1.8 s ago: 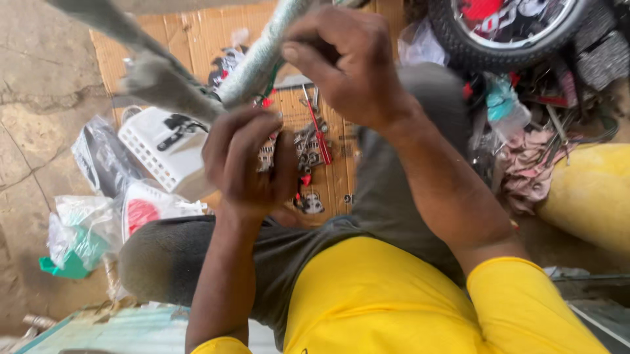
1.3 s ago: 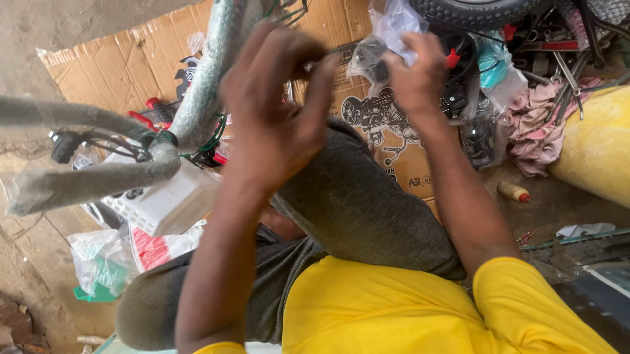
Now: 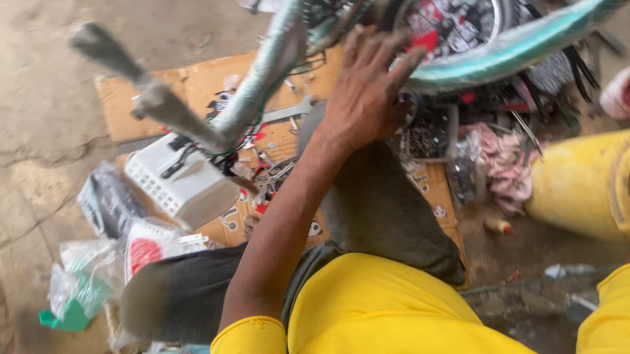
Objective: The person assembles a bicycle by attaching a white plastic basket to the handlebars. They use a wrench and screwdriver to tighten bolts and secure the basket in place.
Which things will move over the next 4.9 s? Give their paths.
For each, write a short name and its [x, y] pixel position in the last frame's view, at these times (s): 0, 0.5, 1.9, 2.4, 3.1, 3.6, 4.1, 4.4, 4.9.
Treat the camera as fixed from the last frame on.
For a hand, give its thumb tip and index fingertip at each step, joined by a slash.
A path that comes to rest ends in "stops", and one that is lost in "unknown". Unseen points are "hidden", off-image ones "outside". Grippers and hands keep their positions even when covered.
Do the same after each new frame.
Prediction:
teal bicycle fender in plastic wrap: [441, 59] [326, 15] [212, 95] [219, 100] [218, 93] [225, 93] [186, 121] [184, 121] [183, 130]
left hand: [405, 97]/[414, 49] [301, 78]/[293, 80] [174, 134]/[169, 130] [180, 135]/[169, 133] [175, 143]/[183, 134] [180, 139]/[183, 133] [184, 135]/[185, 133] [185, 134]/[183, 132] [184, 136]/[183, 138]

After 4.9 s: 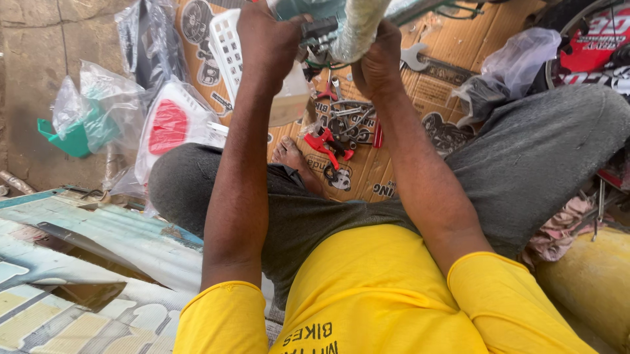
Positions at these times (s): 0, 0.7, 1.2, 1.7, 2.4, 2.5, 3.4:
teal bicycle fender in plastic wrap: [317, 8] [318, 5] outside outside outside outside outside
right hand: [348, 26]/[349, 15] [353, 24]/[351, 15] [348, 19]/[344, 13] [342, 18]/[341, 16] [346, 33]/[341, 27] [350, 29]/[345, 20] [343, 23]/[334, 20]

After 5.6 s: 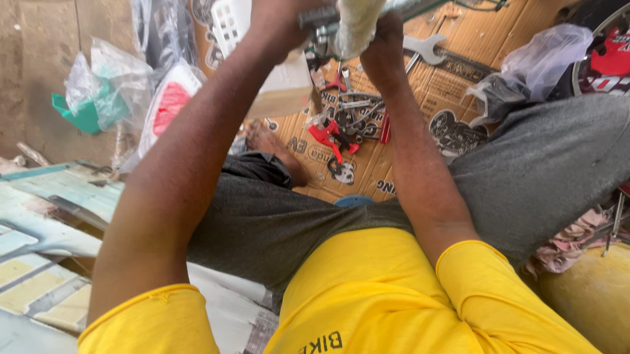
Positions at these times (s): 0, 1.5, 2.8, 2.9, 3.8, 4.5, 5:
right hand: [345, 16]/[344, 13] [347, 11]/outside [347, 13]/[342, 5] [346, 12]/[340, 7] [348, 13]/[342, 4] [364, 52]/[362, 52] [352, 98]/[343, 97]

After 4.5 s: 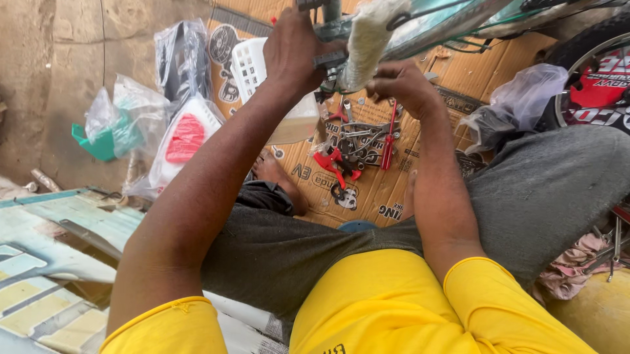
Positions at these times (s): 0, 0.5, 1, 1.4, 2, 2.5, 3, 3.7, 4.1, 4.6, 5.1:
teal bicycle fender in plastic wrap: [423, 15] [408, 39] [424, 20] [438, 13] [437, 10] [440, 1] outside outside outside outside outside
small metal wrench: hidden hidden hidden [371, 122] [386, 91] [376, 110] hidden hidden hidden hidden hidden
left hand: [340, 51]/[319, 22] [347, 49]/[327, 38] [348, 46]/[319, 20] [342, 44]/[322, 21] [341, 45]/[323, 14] [344, 46]/[321, 13] [350, 48]/[322, 27] [349, 46]/[321, 9] [347, 47]/[317, 10] [347, 46]/[319, 6] [347, 47]/[317, 11]
right hand: [368, 84]/[365, 84] [356, 126]/[348, 126] [354, 131]/[343, 123] [373, 114]/[367, 108] [392, 75]/[394, 61] [382, 80]/[376, 81] [353, 70]/[352, 66] [356, 76]/[347, 73] [351, 73]/[349, 49] [351, 72]/[351, 59] [353, 77]/[353, 64]

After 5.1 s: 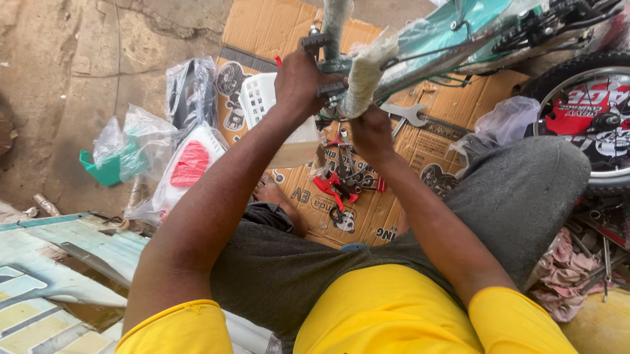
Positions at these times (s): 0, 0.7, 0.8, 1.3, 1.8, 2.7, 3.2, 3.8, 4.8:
right hand: [350, 107]/[350, 96] [348, 109]/[349, 108] [355, 110]/[357, 119] [352, 108]/[348, 93] [357, 105]/[360, 107] [353, 110]/[355, 119] [352, 108]/[355, 120] [360, 105]/[364, 112] [347, 108]/[346, 88]

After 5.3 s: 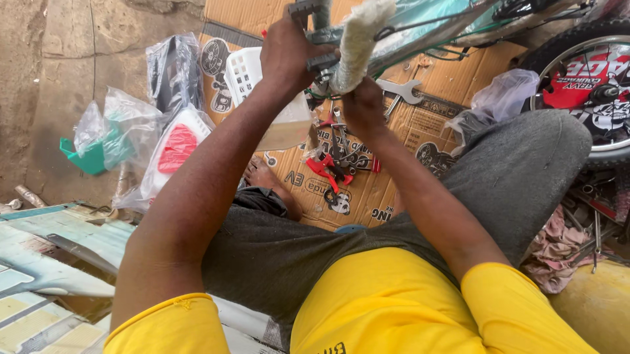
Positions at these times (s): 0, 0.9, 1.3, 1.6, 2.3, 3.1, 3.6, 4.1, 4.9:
right hand: [341, 83]/[341, 78] [345, 79]/[342, 60] [340, 82]/[336, 76] [356, 74]/[360, 82] [347, 81]/[345, 75] [342, 84]/[342, 69] [339, 82]/[340, 78] [345, 82]/[340, 63] [343, 82]/[344, 83]

